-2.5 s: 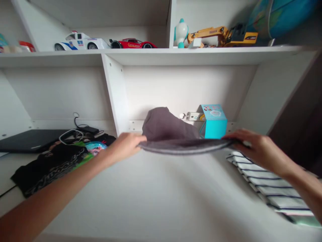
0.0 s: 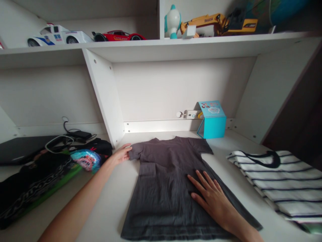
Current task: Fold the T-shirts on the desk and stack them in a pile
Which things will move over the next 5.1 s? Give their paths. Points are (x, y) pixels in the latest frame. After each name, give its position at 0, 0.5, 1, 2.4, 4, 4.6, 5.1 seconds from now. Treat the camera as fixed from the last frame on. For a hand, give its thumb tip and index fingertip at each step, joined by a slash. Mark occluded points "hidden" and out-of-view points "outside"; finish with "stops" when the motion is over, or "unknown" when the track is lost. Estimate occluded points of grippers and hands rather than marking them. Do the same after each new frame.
dark gray T-shirt: (176, 183) (176, 182) (174, 180) hidden (186, 180) stops
left hand: (134, 149)/(133, 144) (127, 149)/(124, 144) (155, 154)/(153, 146) unknown

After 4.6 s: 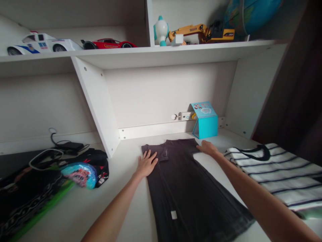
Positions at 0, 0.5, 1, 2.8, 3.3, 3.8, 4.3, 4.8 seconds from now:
dark gray T-shirt: (187, 185) (186, 185) (185, 190) (177, 197) (180, 201) (196, 229) (178, 180) (178, 168)
left hand: (158, 159)/(157, 153) (156, 157)/(156, 149) (153, 156)/(155, 150) (173, 154)/(166, 147) outside outside (156, 162)/(156, 160) (154, 148)/(157, 144)
right hand: (195, 146)/(197, 144) (183, 138)/(184, 138) (174, 161)/(175, 157) (199, 226)/(190, 193) unknown

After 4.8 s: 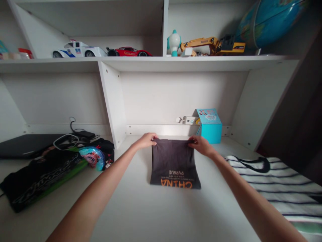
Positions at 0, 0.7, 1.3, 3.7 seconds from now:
dark gray T-shirt: (174, 164) (173, 172) (185, 188) (257, 176)
left hand: (155, 144)/(158, 142) (186, 212)/(192, 190) (160, 179)/(160, 168) (112, 143)/(114, 144)
right hand: (188, 143)/(189, 142) (196, 170)/(190, 167) (206, 178)/(206, 179) (215, 162)/(212, 159)

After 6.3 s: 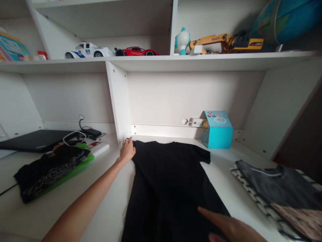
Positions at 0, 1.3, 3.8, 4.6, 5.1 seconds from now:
black T-shirt with colorful round print: (171, 188) (170, 187) (181, 187) (184, 184) (178, 191)
left hand: (134, 148)/(133, 139) (145, 204)/(153, 179) (160, 154)/(158, 147) stops
right hand: (210, 232)/(197, 210) (201, 193)/(200, 176) (185, 214)/(177, 192) (195, 142)/(195, 143) (160, 137)/(162, 136)

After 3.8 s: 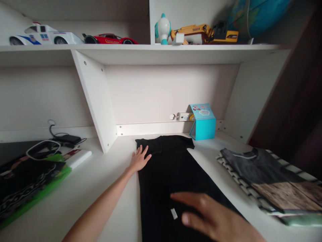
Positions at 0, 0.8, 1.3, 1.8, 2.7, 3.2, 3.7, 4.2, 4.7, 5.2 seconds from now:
black T-shirt with colorful round print: (174, 185) (176, 181) (171, 190) (173, 190) (175, 192) (176, 194) (168, 178) (170, 138) (168, 175) (166, 189)
right hand: (180, 217)/(170, 195) (184, 138)/(184, 138) (148, 136)/(151, 136) (212, 207)/(212, 203) unknown

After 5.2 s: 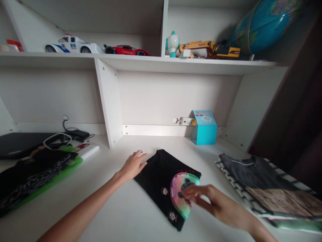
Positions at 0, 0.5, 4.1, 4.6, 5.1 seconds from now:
black T-shirt with colorful round print: (166, 183) (167, 187) (276, 190) stops
black T-shirt with white lettering: (33, 175) (33, 175) hidden hidden (176, 170)
left hand: (145, 163)/(148, 157) (148, 211)/(149, 192) unknown
right hand: (193, 199)/(183, 197) (178, 167)/(179, 164) (235, 177)/(231, 172) unknown

